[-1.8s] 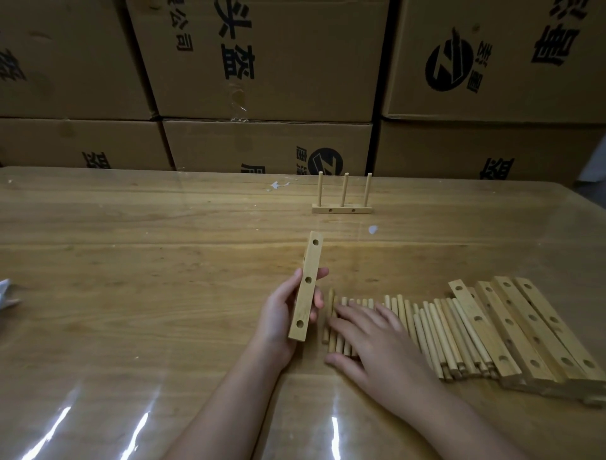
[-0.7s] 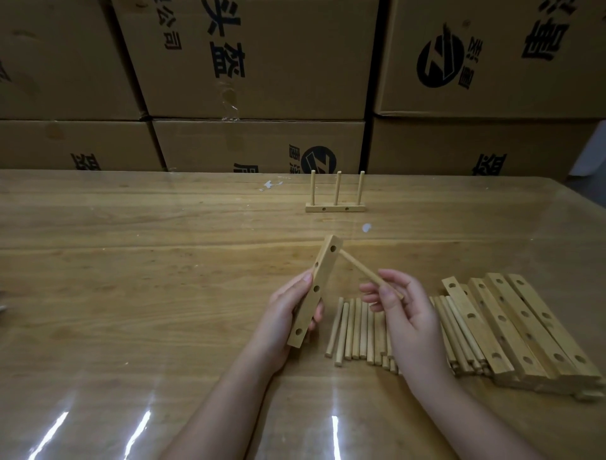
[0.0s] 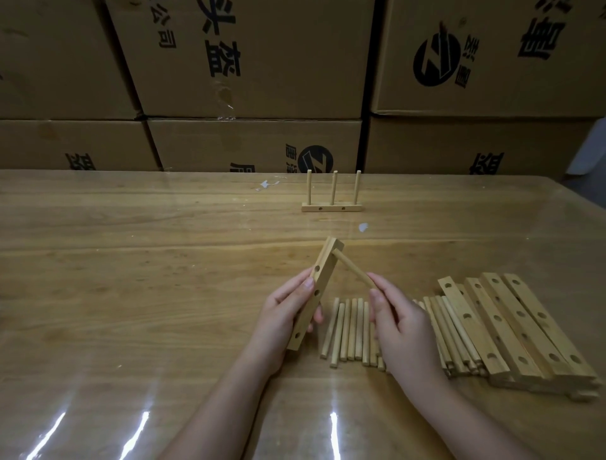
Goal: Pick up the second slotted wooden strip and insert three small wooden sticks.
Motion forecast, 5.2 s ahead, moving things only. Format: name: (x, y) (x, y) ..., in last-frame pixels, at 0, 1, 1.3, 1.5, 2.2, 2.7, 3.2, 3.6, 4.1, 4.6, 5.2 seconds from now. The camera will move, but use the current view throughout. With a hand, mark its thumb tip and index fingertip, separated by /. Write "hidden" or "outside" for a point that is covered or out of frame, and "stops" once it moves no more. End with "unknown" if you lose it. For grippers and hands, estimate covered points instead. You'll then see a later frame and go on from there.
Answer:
slotted wooden strip: (314, 292) (320, 289) (324, 292) (326, 294) (327, 293) (328, 292) (328, 294) (325, 287) (279, 277) (290, 283) (277, 280)
small wooden stick: (362, 275) (369, 278) (374, 281) (376, 282) (376, 284) (377, 284) (377, 286) (375, 276) (279, 219) (291, 225) (272, 222)
left hand: (317, 286)/(326, 266) (325, 290)/(329, 268) (327, 291)/(332, 268) (328, 292)/(337, 271) (329, 290)/(336, 271) (327, 292)/(336, 274) (330, 293)/(337, 272) (325, 288)/(333, 272) (270, 265)/(285, 261) (287, 268)/(310, 264) (275, 267)/(297, 259)
right hand: (369, 295)/(360, 272) (387, 308)/(373, 280) (390, 309)/(376, 282) (392, 305)/(378, 281) (379, 292)/(376, 276) (383, 290)/(376, 286) (385, 291)/(378, 293) (377, 286)/(389, 261) (325, 345)/(316, 328) (310, 361)/(306, 330) (334, 341)/(335, 334)

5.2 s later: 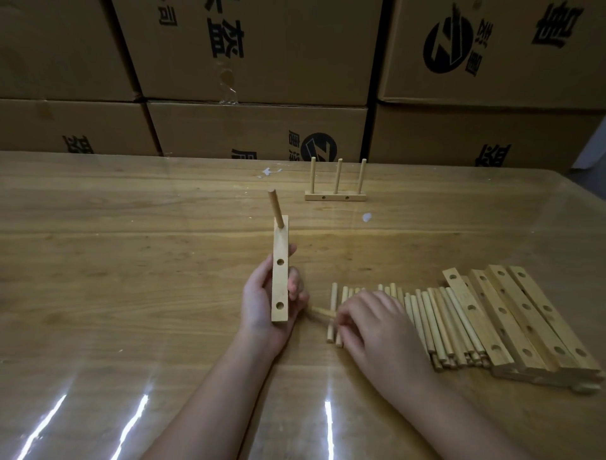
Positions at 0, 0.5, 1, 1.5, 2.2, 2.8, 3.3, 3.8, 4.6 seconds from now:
slotted wooden strip: (280, 267) (290, 266) (298, 278) (298, 279) (305, 282) (308, 285) (284, 270) (280, 272) (279, 274)
small wooden stick: (276, 209) (325, 216) (343, 228) (350, 238) (359, 248) (362, 251) (312, 214) (264, 216) (288, 216)
small wooden stick: (331, 315) (344, 282) (342, 283) (341, 285) (349, 289) (352, 291) (312, 249) (271, 252) (297, 253)
small wooden stick: (332, 311) (332, 311) (332, 311) (332, 311) (332, 311) (332, 311) (332, 311) (332, 311) (319, 332)
left hand: (279, 254)/(301, 247) (290, 255)/(303, 252) (302, 264)/(313, 266) (306, 267)/(308, 270) (311, 271)/(314, 279) (317, 273)/(319, 280) (284, 254)/(295, 260) (273, 254)/(295, 252) (283, 253)/(285, 256)
right hand: (338, 330)/(339, 323) (365, 290)/(368, 279) (359, 293)/(351, 279) (362, 290)/(353, 279) (364, 295)/(354, 283) (368, 295)/(361, 287) (343, 310)/(337, 287) (325, 347)/(325, 331) (321, 357)/(327, 349)

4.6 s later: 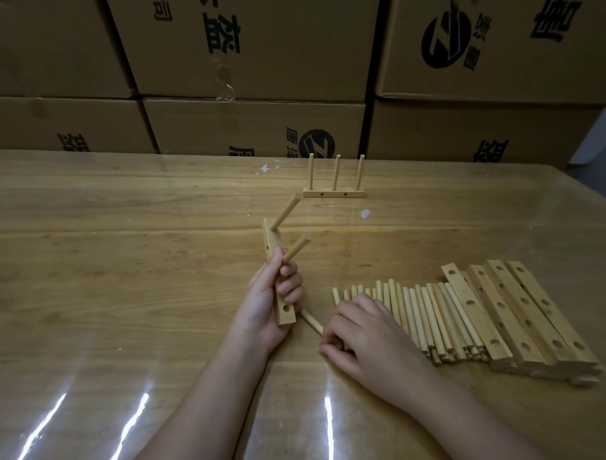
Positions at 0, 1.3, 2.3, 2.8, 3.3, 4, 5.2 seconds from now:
slotted wooden strip: (278, 271) (282, 275) (288, 272) (291, 271) (294, 272) (297, 275) (303, 282)
small wooden stick: (286, 212) (292, 217) (317, 224) (325, 227) (331, 230) (338, 234) (344, 239)
small wooden stick: (295, 249) (306, 252) (325, 263) (330, 267) (334, 270) (338, 274) (343, 280)
small wooden stick: (319, 328) (325, 310) (330, 314) (334, 316) (336, 317) (337, 322) (339, 328)
left hand: (282, 250)/(284, 253) (290, 251)/(292, 258) (303, 256)/(300, 261) (308, 258)/(303, 267) (311, 260)/(308, 270) (314, 262)/(313, 271) (303, 254)/(315, 278)
right hand: (321, 353)/(327, 345) (329, 312)/(328, 305) (337, 318)/(333, 312) (337, 320)/(333, 312) (336, 320)/(334, 317) (335, 323)/(329, 322) (328, 327)/(339, 335)

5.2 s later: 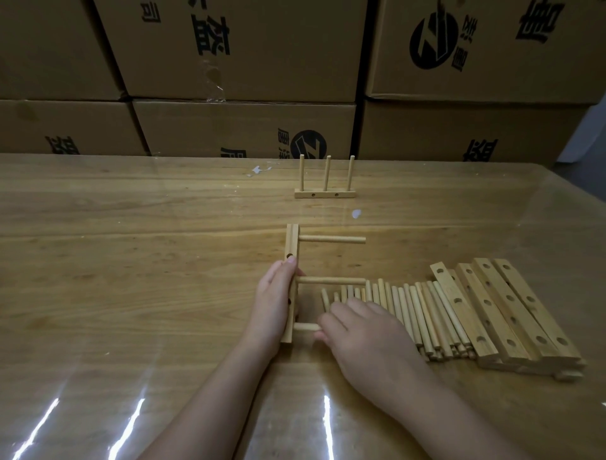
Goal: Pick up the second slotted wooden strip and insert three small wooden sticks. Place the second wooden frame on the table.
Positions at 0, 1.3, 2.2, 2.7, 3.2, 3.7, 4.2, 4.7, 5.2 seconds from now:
slotted wooden strip: (292, 283) (299, 285) (290, 282) (294, 284) (292, 284) (297, 284) (292, 244) (313, 226) (326, 216)
small wooden stick: (332, 239) (347, 249) (330, 236) (331, 236) (329, 233) (337, 238) (258, 207) (292, 190) (296, 195)
small wooden stick: (331, 281) (339, 293) (330, 278) (333, 278) (332, 275) (338, 281) (294, 209) (319, 200) (322, 195)
small wooden stick: (327, 328) (319, 339) (326, 325) (337, 325) (335, 323) (337, 329) (331, 209) (346, 207) (350, 194)
left hand: (292, 255)/(304, 279) (302, 265)/(310, 286) (285, 254)/(301, 277) (288, 256)/(305, 279) (286, 255)/(306, 277) (293, 257)/(312, 278) (285, 240)/(284, 241) (305, 218)/(296, 211) (313, 217)/(305, 210)
right hand: (317, 328)/(328, 335) (313, 335)/(325, 351) (310, 329)/(311, 319) unknown

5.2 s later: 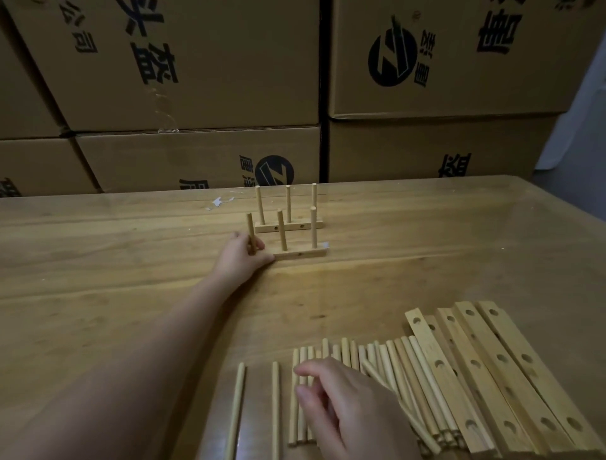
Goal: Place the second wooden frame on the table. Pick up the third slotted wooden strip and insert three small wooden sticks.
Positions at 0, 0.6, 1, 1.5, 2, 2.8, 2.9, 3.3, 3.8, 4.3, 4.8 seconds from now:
slotted wooden strip: (289, 253) (289, 233) stops
small wooden stick: (251, 233) (257, 212) (260, 206) stops
small wooden stick: (281, 230) (285, 210) stops
small wooden stick: (313, 228) (313, 208) stops
slotted wooden strip: (448, 377) (448, 377) (448, 377) (448, 377) (448, 377) (436, 367) (435, 365) (410, 337) (324, 378) (249, 323) (250, 323)
left hand: (274, 255)/(265, 248) (276, 232)/(253, 218) (278, 228)/(255, 216) (260, 255)/(260, 248) (267, 363)/(276, 364) (287, 337)/(296, 336) (287, 337)/(296, 336) (295, 338)/(303, 339) (323, 361)/(332, 356) (240, 304)/(265, 304) (242, 301)/(263, 304)
right hand: (292, 392)/(287, 383) (289, 396)/(287, 385) (291, 394)/(289, 386) (302, 386)/(297, 391) (330, 399)/(315, 368) (431, 341)/(435, 323) (424, 347)/(435, 330) (407, 315)/(413, 287) (328, 362)/(340, 339) (287, 415)/(284, 401) outside/(252, 446)

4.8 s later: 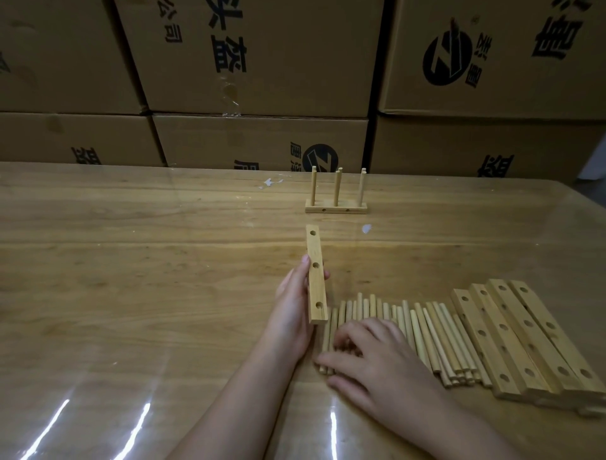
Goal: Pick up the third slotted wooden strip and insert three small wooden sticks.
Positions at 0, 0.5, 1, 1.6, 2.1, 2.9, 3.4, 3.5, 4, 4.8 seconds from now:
slotted wooden strip: (316, 273) (318, 274) (316, 273) (344, 278) (349, 280) (361, 289) (360, 291) (361, 291) (363, 293) (349, 284)
small wooden stick: (327, 340) (327, 351) (328, 356) (387, 276) (393, 272) (427, 302) (423, 300) (422, 300) (424, 301) (407, 277)
left hand: (311, 256)/(324, 262) (311, 256)/(324, 262) (312, 256)/(325, 261) (341, 271)/(354, 269) (346, 271)/(359, 282) (360, 286)/(370, 277) (357, 288)/(370, 282) (356, 288)/(371, 283) (368, 290)/(374, 280) (357, 281)/(361, 269)
right hand: (329, 381)/(317, 361) (333, 384)/(322, 370) (335, 378)/(326, 374) (399, 299)/(403, 290) (402, 297)/(395, 275) (411, 295)/(403, 276) (409, 294)/(405, 280) (409, 295)/(404, 280) (407, 295)/(404, 285) (410, 297)/(424, 269)

